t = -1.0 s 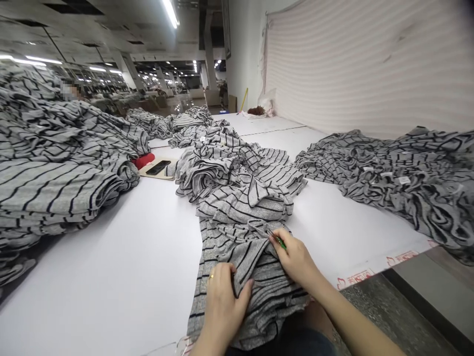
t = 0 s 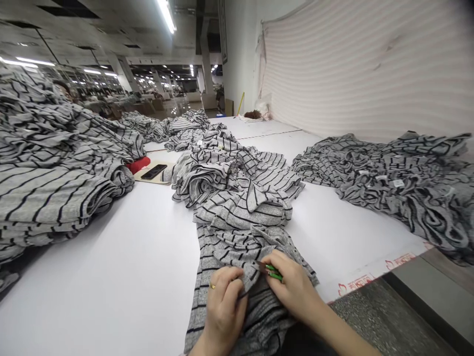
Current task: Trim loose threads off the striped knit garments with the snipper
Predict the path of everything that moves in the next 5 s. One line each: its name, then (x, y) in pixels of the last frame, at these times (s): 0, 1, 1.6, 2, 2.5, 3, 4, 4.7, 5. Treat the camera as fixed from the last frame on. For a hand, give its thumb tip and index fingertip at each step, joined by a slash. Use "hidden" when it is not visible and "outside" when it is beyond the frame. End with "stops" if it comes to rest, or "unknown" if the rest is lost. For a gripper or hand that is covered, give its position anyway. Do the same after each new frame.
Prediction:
green thread snipper: (270, 271) (270, 284) (271, 276) (272, 274) (290, 265) (296, 263) (300, 253) (325, 228) (311, 246)
grey striped knit garment: (250, 273) (249, 279) (250, 275) (251, 273) (256, 265) (267, 264) (264, 242) (279, 248) (272, 253)
left hand: (237, 287)/(246, 291) (236, 288)/(244, 298) (240, 266)/(237, 257) (240, 262)/(242, 256) (243, 265)/(240, 255) (265, 263)/(263, 263) (267, 196)/(262, 189) (264, 250)/(268, 255) (244, 263)/(251, 259)
right hand: (272, 274)/(262, 276) (261, 285)/(251, 279) (264, 276)/(259, 268) (265, 275)/(258, 274) (274, 264)/(276, 273) (289, 263)/(278, 272) (290, 249)/(289, 254) (313, 225)/(308, 228) (308, 246)/(299, 234)

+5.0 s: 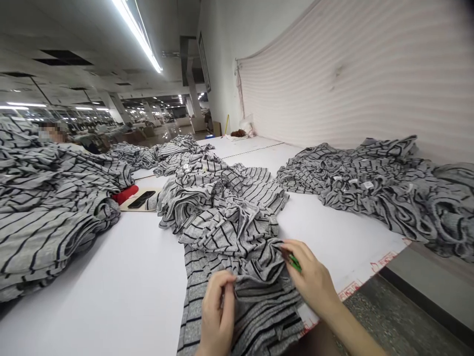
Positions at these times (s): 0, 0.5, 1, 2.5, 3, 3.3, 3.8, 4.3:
green thread snipper: (293, 260) (276, 267) (272, 277) (264, 278) (261, 276) (263, 289) (260, 278) (268, 291)
grey striped knit garment: (256, 273) (252, 280) (250, 277) (242, 278) (242, 277) (243, 287) stops
left hand: (228, 288)/(234, 283) (241, 289)/(240, 296) (235, 290)/(237, 294) (233, 270)/(233, 264) (236, 268)/(234, 260) (243, 261)/(241, 255) (243, 298)/(242, 285) (228, 300)/(237, 308)
right hand: (290, 260)/(280, 248) (272, 270)/(263, 269) (271, 276)/(263, 276) (257, 279)/(250, 273) (255, 274)/(248, 269) (252, 296)/(246, 279) (258, 279)/(248, 273) (264, 294)/(258, 294)

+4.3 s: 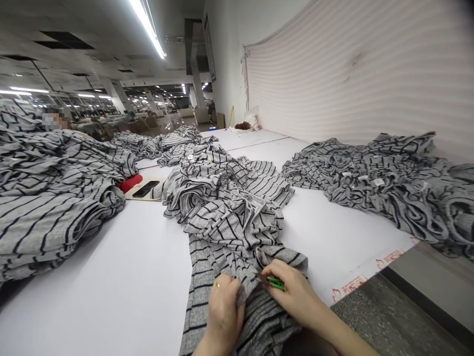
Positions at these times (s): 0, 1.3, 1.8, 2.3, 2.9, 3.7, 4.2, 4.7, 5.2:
green thread snipper: (273, 282) (268, 271) (258, 305) (267, 277) (282, 278) (272, 279) (275, 277) (277, 278) (279, 274)
left hand: (233, 288)/(242, 296) (245, 272)/(245, 267) (247, 236)/(250, 234) (258, 283)/(252, 290) (242, 291)/(251, 289) (244, 290)/(250, 293) (246, 269)/(243, 256) (249, 269)/(245, 257) (248, 266)/(251, 260)
right hand: (269, 284)/(262, 284) (265, 272)/(260, 272) (260, 305)/(255, 307) (257, 286)/(260, 287) (275, 280)/(268, 279) (266, 288)/(260, 278) (272, 280)/(263, 272) (270, 278)/(262, 273) (273, 273)/(266, 269)

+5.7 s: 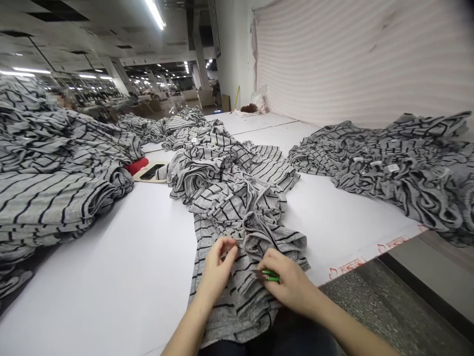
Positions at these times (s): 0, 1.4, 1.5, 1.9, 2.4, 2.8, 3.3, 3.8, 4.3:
green thread snipper: (268, 275) (276, 271) (274, 270) (271, 268) (271, 270) (272, 272) (275, 256) (268, 263) (295, 267)
grey striped knit garment: (247, 263) (251, 264) (251, 264) (250, 262) (250, 264) (250, 264) (253, 260) (252, 262) (257, 254)
left hand: (238, 249)/(238, 250) (241, 277)/(249, 278) (241, 275)/(249, 276) (240, 275)/(248, 278) (240, 275)/(247, 277) (240, 274)/(247, 278) (245, 265)/(245, 257) (244, 256)/(243, 253) (243, 236)/(240, 237)
right hand: (268, 277)/(260, 281) (267, 271)/(259, 264) (265, 272)/(257, 264) (263, 271)/(254, 264) (263, 273)/(255, 265) (263, 274)/(254, 267) (275, 260)/(265, 260) (266, 266)/(259, 263) (279, 269)/(278, 264)

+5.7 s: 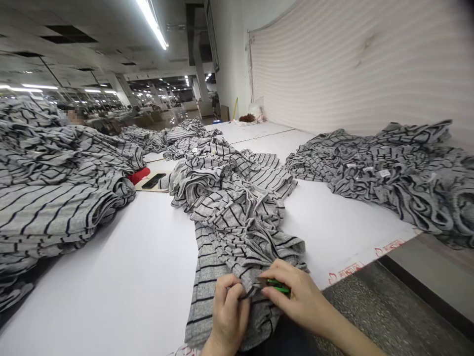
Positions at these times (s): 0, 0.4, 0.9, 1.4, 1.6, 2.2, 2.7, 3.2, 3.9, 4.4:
green thread snipper: (275, 285) (272, 279) (272, 278) (292, 276) (269, 284) (294, 248) (282, 252) (283, 253) (281, 276) (276, 272)
grey striped knit garment: (250, 277) (248, 275) (249, 276) (258, 261) (254, 261) (268, 253) (259, 248) (257, 259) (259, 267) (256, 265)
left hand: (236, 289)/(244, 294) (239, 271)/(236, 260) (241, 269)/(240, 259) (247, 240)/(244, 242) (249, 238)/(247, 237) (266, 239)/(268, 232) (247, 238)/(248, 230) (247, 272)/(248, 280) (253, 284)/(260, 288) (250, 259)/(248, 252)
right hand: (263, 288)/(256, 276) (266, 282)/(260, 274) (264, 280)/(257, 274) (277, 278)/(275, 271) (270, 290)/(263, 287) (284, 244)/(281, 239) (273, 249)/(273, 256) (277, 252)/(272, 252) (274, 277)/(266, 267) (269, 270)/(263, 267)

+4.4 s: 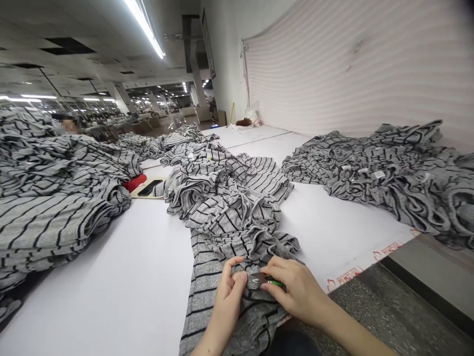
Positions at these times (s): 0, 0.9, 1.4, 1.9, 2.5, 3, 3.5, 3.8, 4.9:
green thread snipper: (273, 282) (282, 274) (266, 281) (267, 275) (267, 269) (262, 277) (269, 271) (274, 307) (283, 281)
grey striped knit garment: (252, 275) (252, 270) (243, 285) (245, 282) (247, 276) (245, 278) (248, 273) (252, 268) (255, 279)
left hand: (245, 269)/(245, 261) (249, 260)/(245, 262) (236, 295)/(231, 300) (233, 301)/(237, 302) (241, 281)/(242, 274) (236, 272)/(237, 270) (245, 276)/(243, 269) (247, 244)/(244, 243) (242, 293)/(249, 294)
right hand: (266, 281)/(259, 278) (270, 281)/(267, 273) (259, 280)/(260, 286) (274, 278)/(262, 277) (267, 270)/(257, 267) (258, 277)/(251, 273) (263, 269)/(258, 270) (271, 308)/(267, 305) (283, 280)/(272, 279)

